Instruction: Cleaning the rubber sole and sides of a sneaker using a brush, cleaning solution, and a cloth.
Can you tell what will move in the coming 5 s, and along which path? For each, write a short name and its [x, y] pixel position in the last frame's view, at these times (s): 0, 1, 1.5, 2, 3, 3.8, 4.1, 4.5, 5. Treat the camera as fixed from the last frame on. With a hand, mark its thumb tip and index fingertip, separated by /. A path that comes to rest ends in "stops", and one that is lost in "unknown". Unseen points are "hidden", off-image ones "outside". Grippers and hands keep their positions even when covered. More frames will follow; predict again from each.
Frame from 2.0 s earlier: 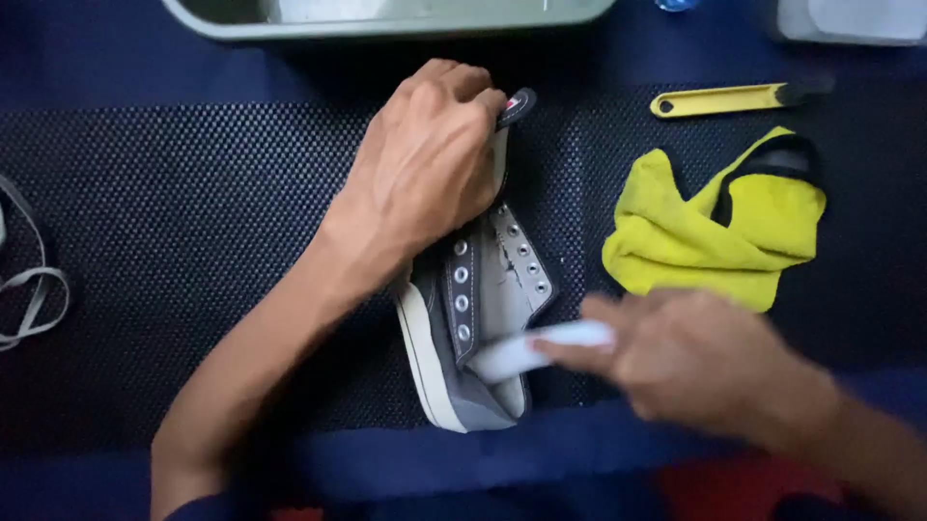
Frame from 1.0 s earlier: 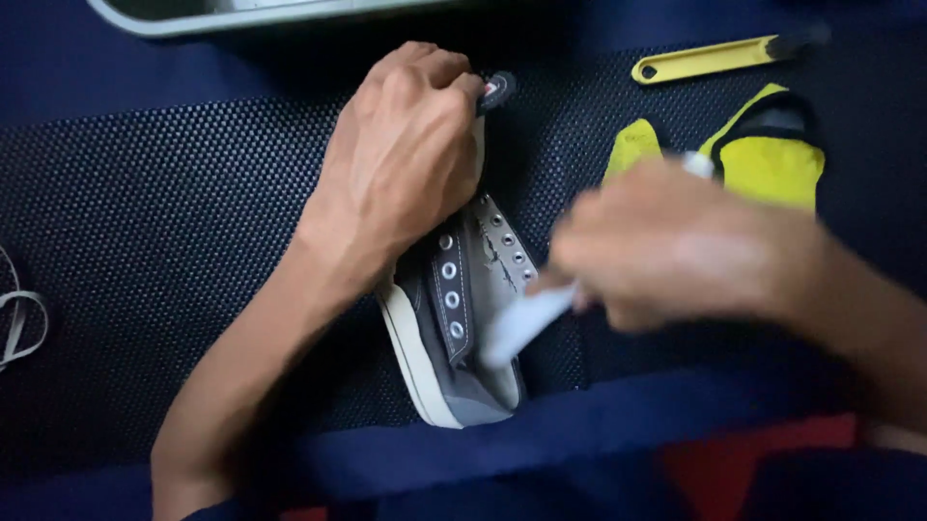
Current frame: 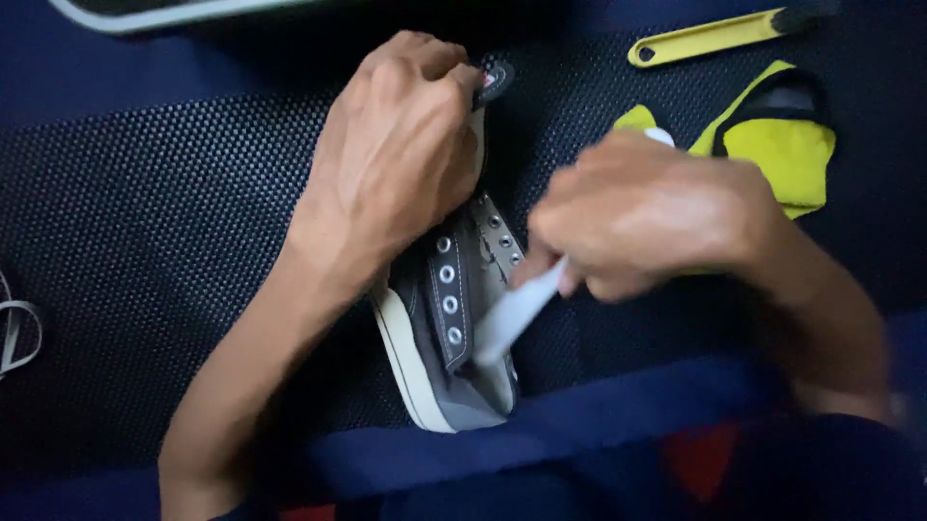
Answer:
white-handled scrub brush: [565, 253] [585, 263] [574, 312] [571, 310] [582, 274] [563, 259] [532, 272] [520, 329] [512, 286]
gray canvas sneaker with white sole: [442, 260] [447, 263] [447, 262] [447, 262] [442, 264] [448, 262] [453, 264] [458, 262] [469, 265]
left hand: [452, 113]/[464, 101] [453, 118]/[467, 95] [450, 125]/[466, 96] [453, 119]/[462, 103] [475, 94]/[452, 102] [458, 104]/[459, 70] [454, 102]/[459, 70] [461, 89]/[461, 69] [461, 88]/[464, 74]
right hand: [582, 271]/[525, 286] [602, 306]/[597, 303] [582, 333]/[523, 342] [584, 339]/[528, 340] [604, 283]/[509, 272] [581, 291]/[519, 225] [545, 302]/[508, 230] [526, 360]/[497, 282] [506, 314]/[469, 251]

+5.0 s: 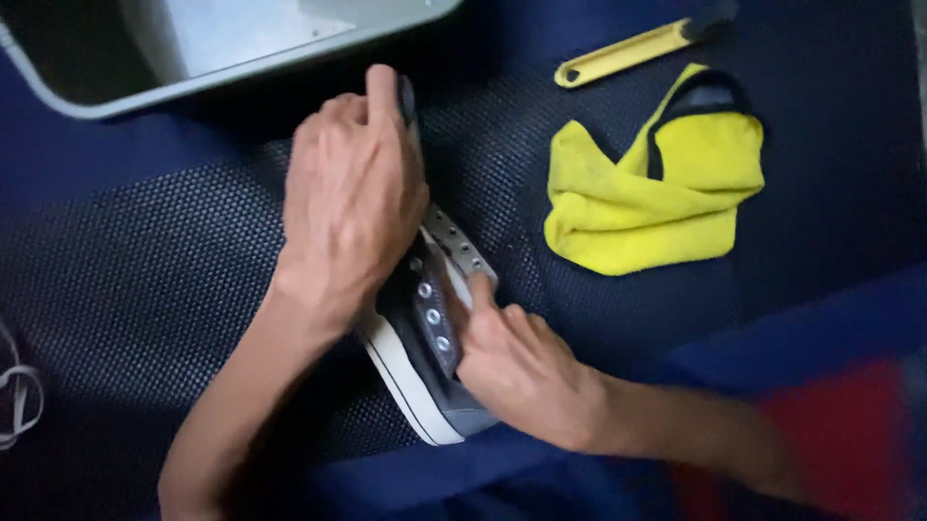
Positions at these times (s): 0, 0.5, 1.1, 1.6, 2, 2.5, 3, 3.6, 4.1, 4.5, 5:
white-handled scrub brush: [471, 300] [495, 360] [490, 332] [519, 247] [556, 190] [522, 101] [522, 90] [493, 147] [487, 157] [523, 76] [527, 84]
gray canvas sneaker with white sole: [420, 284] [414, 288] [416, 284] [413, 289] [411, 293] [411, 285] [412, 286] [396, 284] [395, 289] [406, 283] [405, 285]
left hand: [390, 130]/[389, 118] [382, 123]/[373, 128] [379, 126]/[377, 133] [414, 152]/[402, 132] [405, 163]/[402, 151] [407, 164]/[403, 169] [405, 174]/[399, 170] [384, 194]/[427, 132] [411, 220]/[405, 239] [393, 231]/[388, 240] [390, 240]/[387, 251]
right hand: [468, 327]/[428, 272] [530, 395]/[461, 329] [499, 366]/[465, 296] [523, 251]/[442, 224] [549, 215]/[483, 201] [465, 83]/[498, 96] [470, 74]/[502, 87] [452, 165]/[477, 158] [442, 167]/[471, 175] [469, 60]/[502, 78] [479, 59]/[507, 80]

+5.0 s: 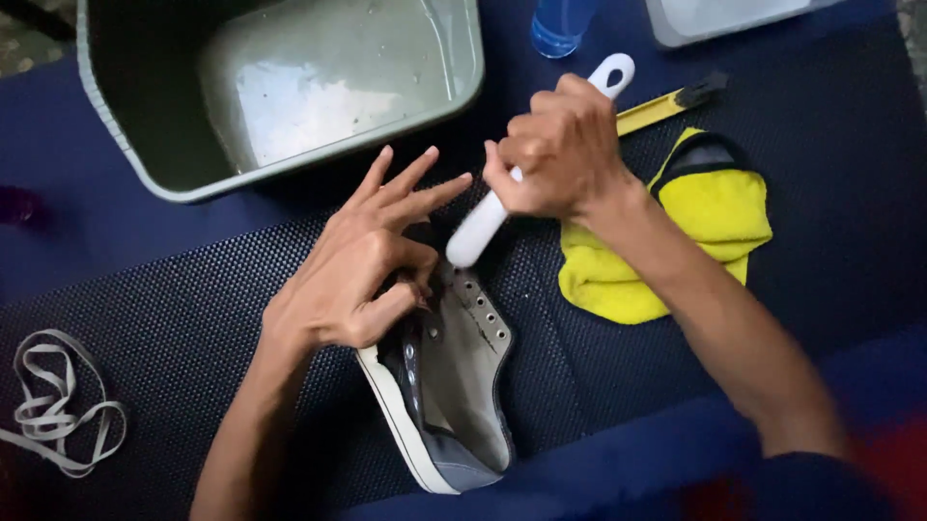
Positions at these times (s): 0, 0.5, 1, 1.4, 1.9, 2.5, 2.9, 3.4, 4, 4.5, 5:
white-handled scrub brush: [533, 159] [527, 167] [524, 187] [522, 186] outside outside [665, 167] [554, 228] [527, 218] [540, 197] [531, 203]
gray canvas sneaker with white sole: [426, 337] [426, 340] [423, 340] [422, 340] [417, 341] [417, 344] [412, 349] [410, 344] [414, 340] stops
left hand: [413, 299]/[411, 307] [417, 305]/[419, 306] [414, 307]/[427, 310] [415, 300]/[420, 311] [416, 283]/[427, 293] [418, 283]/[421, 300] [421, 277]/[429, 287] [415, 267]/[432, 282] [423, 276]/[437, 293] stops
right hand: [491, 142]/[515, 157] [480, 152]/[506, 161] [478, 170]/[508, 186] [476, 181]/[506, 187] outside outside [641, 193]/[637, 189] [481, 283]/[513, 271] [482, 262]/[525, 266] [488, 240]/[527, 239] [474, 251]/[511, 250]

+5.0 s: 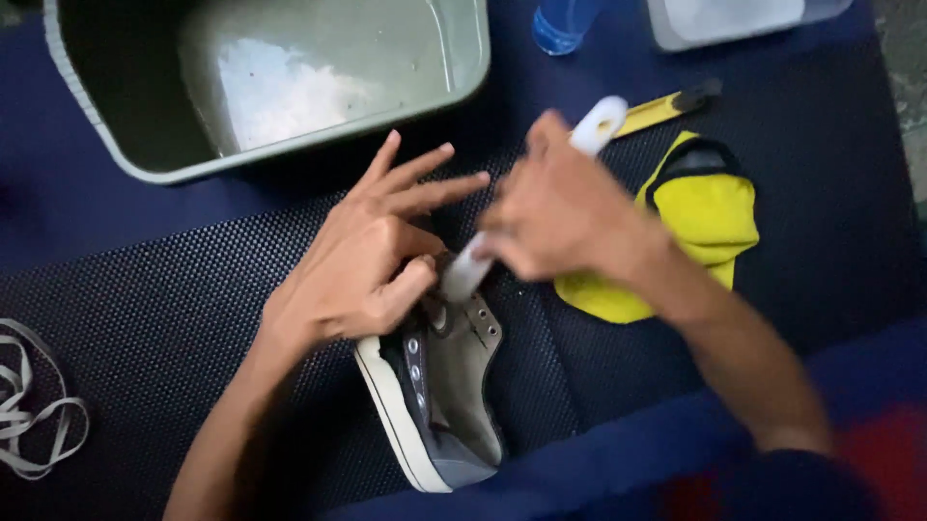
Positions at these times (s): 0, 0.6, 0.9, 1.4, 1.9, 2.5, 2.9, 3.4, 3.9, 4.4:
white-handled scrub brush: [530, 200] [526, 210] [525, 214] [543, 203] [555, 196] [548, 256] [553, 224] [538, 261] [527, 261] [531, 257]
left hand: [428, 271]/[435, 293] [435, 277]/[433, 301] [436, 281]/[428, 304] [435, 276]/[434, 301] [435, 266]/[454, 288] [433, 271]/[430, 290] [433, 275]/[433, 285] [430, 273]/[424, 290] [431, 275]/[427, 289] [429, 275]/[432, 286]
right hand: [472, 247]/[508, 247] [485, 255]/[503, 256] [487, 253]/[519, 268] [507, 246]/[539, 262] [504, 245]/[510, 247] [498, 306]/[513, 298] [514, 272]/[535, 275] [523, 302]/[537, 317] [508, 303]/[530, 302] [504, 298]/[536, 297]

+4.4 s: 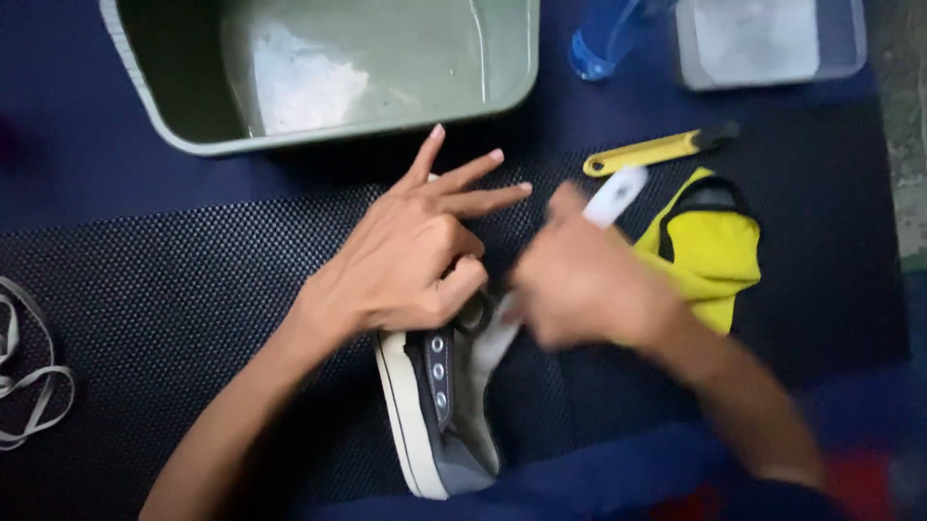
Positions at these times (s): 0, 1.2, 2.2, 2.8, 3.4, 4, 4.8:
white-handled scrub brush: [553, 269] [572, 239] [538, 309] [544, 260] [553, 254] [549, 298] [527, 306]
right hand: [524, 306]/[554, 308] [514, 288]/[539, 282] [524, 341]/[538, 362] [493, 295]/[536, 289] [522, 302]/[536, 300] [505, 351]/[544, 337] [502, 348]/[497, 364]

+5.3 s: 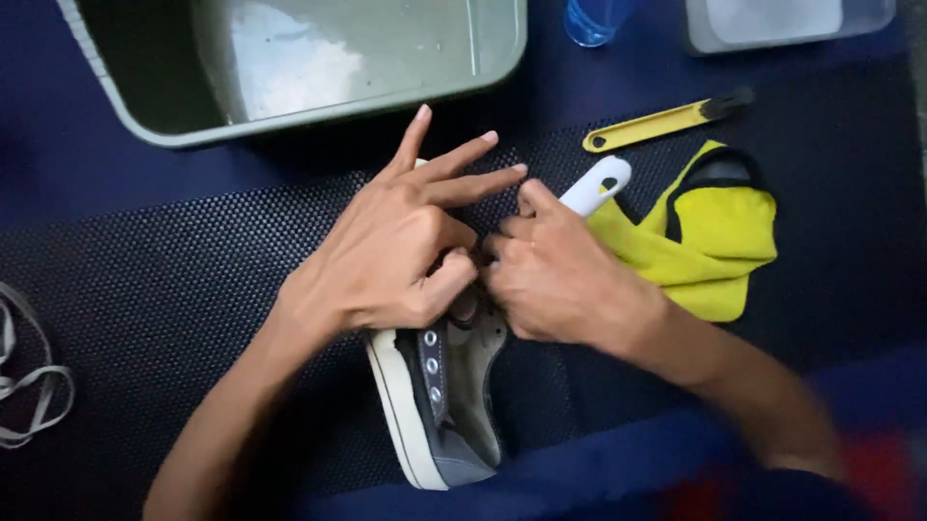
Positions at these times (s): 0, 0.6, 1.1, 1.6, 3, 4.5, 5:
white-handled scrub brush: [536, 246] [554, 203] [539, 247] [538, 303] [559, 272] [585, 184] [682, 111]
right hand: [501, 281]/[509, 285] [504, 234]/[530, 245] [514, 291]/[526, 284] [489, 347]/[523, 337] [525, 318]/[551, 306] [507, 225]/[530, 200] [642, 132]/[637, 91]

